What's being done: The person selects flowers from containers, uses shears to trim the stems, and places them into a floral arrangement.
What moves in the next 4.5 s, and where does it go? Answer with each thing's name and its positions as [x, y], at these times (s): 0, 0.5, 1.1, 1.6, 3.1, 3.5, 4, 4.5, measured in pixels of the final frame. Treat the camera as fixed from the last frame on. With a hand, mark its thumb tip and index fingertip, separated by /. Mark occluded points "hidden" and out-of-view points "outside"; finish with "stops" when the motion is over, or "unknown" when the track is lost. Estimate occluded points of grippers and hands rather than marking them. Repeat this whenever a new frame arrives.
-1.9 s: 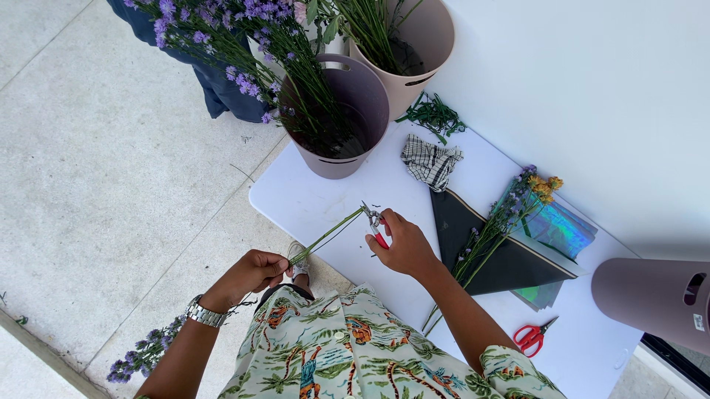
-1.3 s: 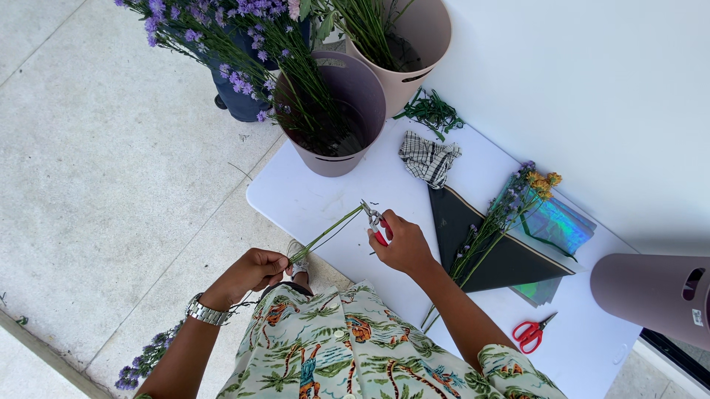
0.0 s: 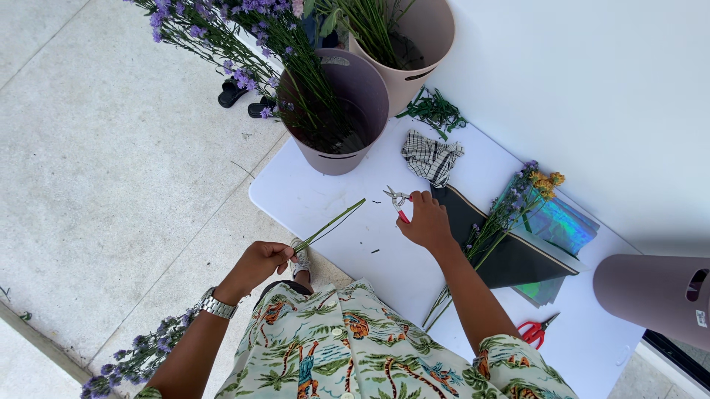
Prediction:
long-stemmed purple aster sprig: [227, 301] [224, 291] [216, 297] [197, 308] [243, 280] stops
red-handled pruning shears: [401, 204] [385, 207] [417, 173] [365, 203] [408, 220] stops
black-and-white checked cloth: [430, 157] [430, 157] [428, 153] [368, 182] [420, 172] stops
left hand: [291, 251]/[297, 264] [303, 239]/[309, 246] [296, 241]/[304, 247] [269, 247]/[277, 256] [316, 244]/[322, 253] [315, 244]/[321, 254] [316, 243]/[323, 251] [318, 237]/[325, 247]
right hand: [401, 219]/[412, 197] [391, 220]/[399, 192] [409, 186]/[420, 166] [368, 213]/[375, 191] [402, 237]/[413, 215] [403, 238]/[410, 219] [397, 237]/[406, 221] [402, 233]/[415, 216]

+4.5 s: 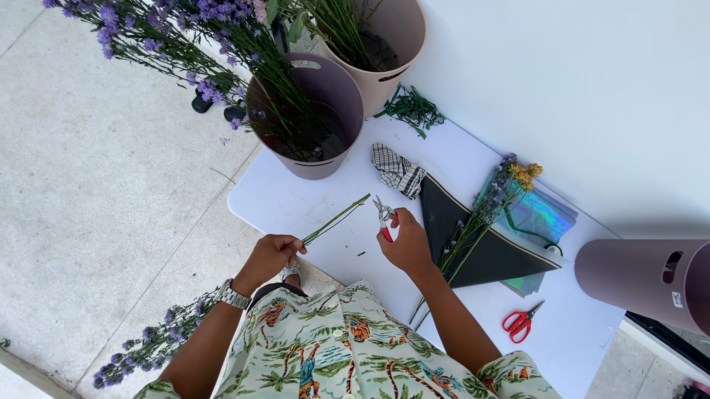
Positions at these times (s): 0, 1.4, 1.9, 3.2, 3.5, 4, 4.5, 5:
long-stemmed purple aster sprig: [220, 292] [243, 236] [251, 229] [245, 216] [233, 216] [236, 217] [249, 223] [254, 227]
red-handled pruning shears: [386, 217] [362, 221] [372, 228] [375, 215] [378, 212] [370, 218] [379, 208] [372, 210]
left hand: [298, 242]/[306, 252] [311, 211]/[311, 218] [314, 209]/[314, 213] [324, 208]/[328, 210] [319, 208]/[328, 206] [316, 208]/[327, 204] [320, 206]/[330, 200] [323, 205]/[329, 201]
right hand: [383, 232]/[395, 214] [373, 244]/[375, 215] [381, 253]/[382, 226] [382, 238]/[386, 205] [383, 235]/[392, 205] [381, 239]/[380, 205] [383, 225]/[391, 197] [376, 220]/[381, 196]

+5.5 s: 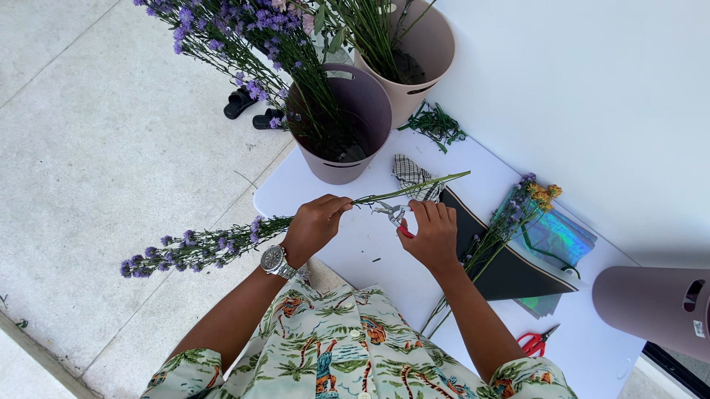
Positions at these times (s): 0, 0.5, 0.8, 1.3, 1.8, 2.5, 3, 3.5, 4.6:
red-handled pruning shears: [398, 217] [390, 219] [387, 220] [386, 230] [383, 231] [383, 225] [383, 223] [384, 221] [391, 215]
right hand: [403, 222]/[409, 204] [394, 224]/[399, 204] [392, 229]/[398, 212] [382, 237]/[374, 243] [377, 241]/[381, 252] [376, 247]/[378, 223] [375, 240]/[381, 216] [382, 239]/[393, 213] [390, 236]/[407, 208]

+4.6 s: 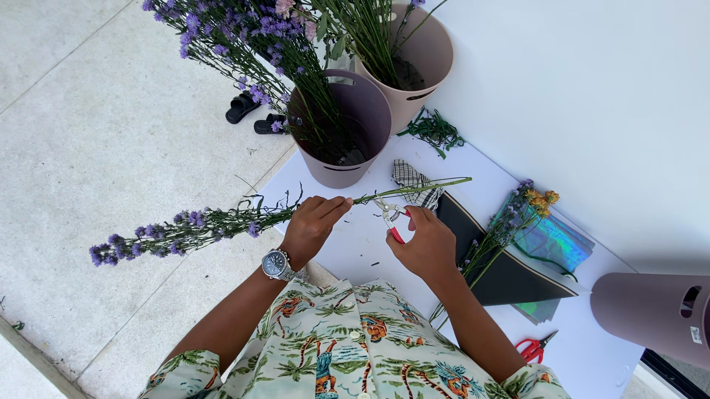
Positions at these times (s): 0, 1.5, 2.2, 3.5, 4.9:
long-stemmed purple aster sprig: [275, 216] [268, 214] [277, 213] [255, 212] [186, 237]
red-handled pruning shears: [392, 216] [391, 220] [393, 221] [398, 227] [374, 218]
left hand: [338, 210]/[351, 203] [338, 209]/[350, 203] [336, 207]/[350, 201] [344, 216]/[352, 210] [288, 227]/[296, 218]
right hand: [391, 237]/[408, 209] [390, 240]/[405, 214] [382, 241]/[393, 225] [393, 251]/[405, 225] [367, 227]/[387, 218]

